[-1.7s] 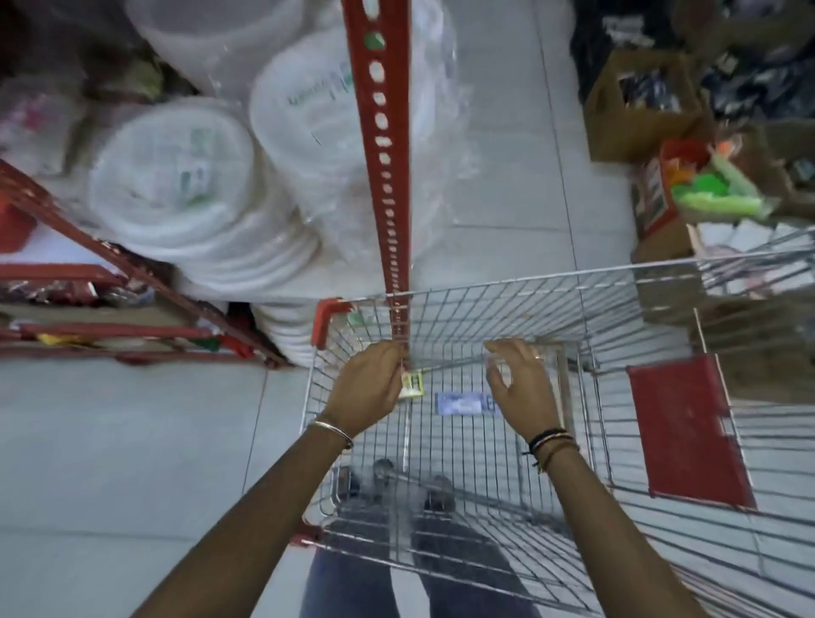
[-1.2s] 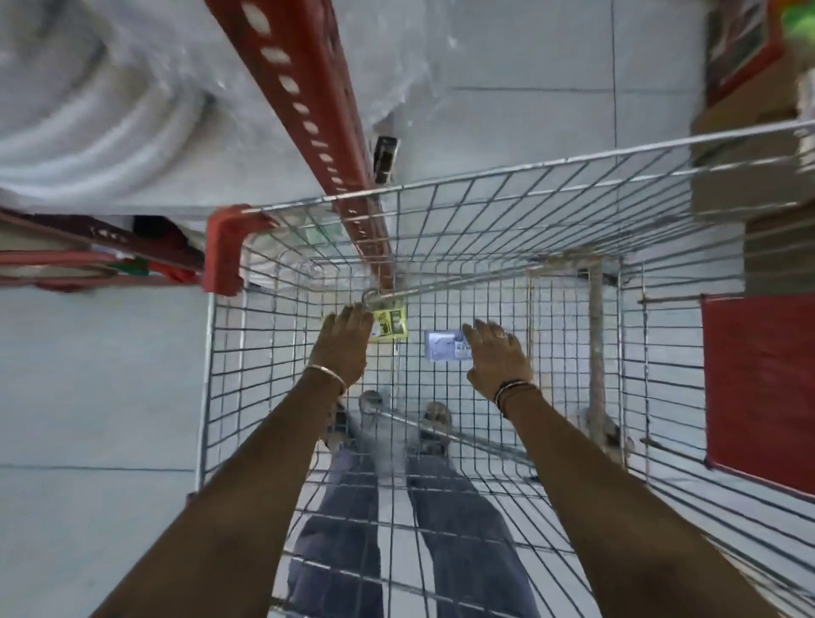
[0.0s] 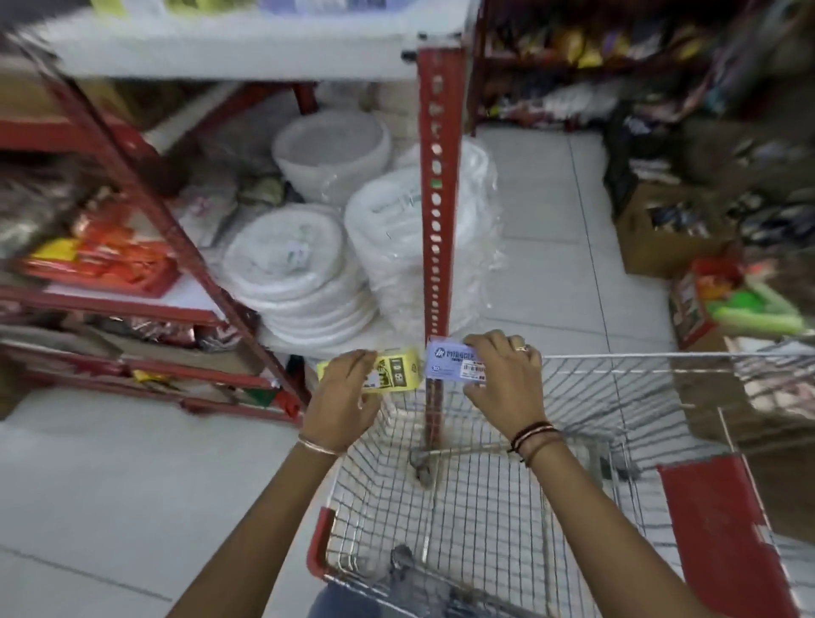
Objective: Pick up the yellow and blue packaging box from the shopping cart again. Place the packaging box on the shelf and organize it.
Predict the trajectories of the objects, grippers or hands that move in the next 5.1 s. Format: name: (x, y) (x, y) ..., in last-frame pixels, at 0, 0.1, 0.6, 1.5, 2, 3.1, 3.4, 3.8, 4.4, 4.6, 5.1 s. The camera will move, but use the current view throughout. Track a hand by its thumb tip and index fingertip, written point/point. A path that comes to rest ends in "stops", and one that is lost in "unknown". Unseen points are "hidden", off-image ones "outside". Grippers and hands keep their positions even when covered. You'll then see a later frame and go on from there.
yellow Miracle box: (372, 372) (345, 345) (85, 39) outside outside outside outside outside outside outside outside
blue Miracle box: (471, 363) (451, 337) (279, 31) outside outside outside stops
left hand: (375, 393)/(371, 353) (344, 364)/(337, 324) (74, 75)/outside outside outside outside outside outside outside outside outside
right hand: (474, 386)/(468, 345) (456, 357)/(450, 314) (299, 96)/outside outside outside outside outside outside outside outside outside

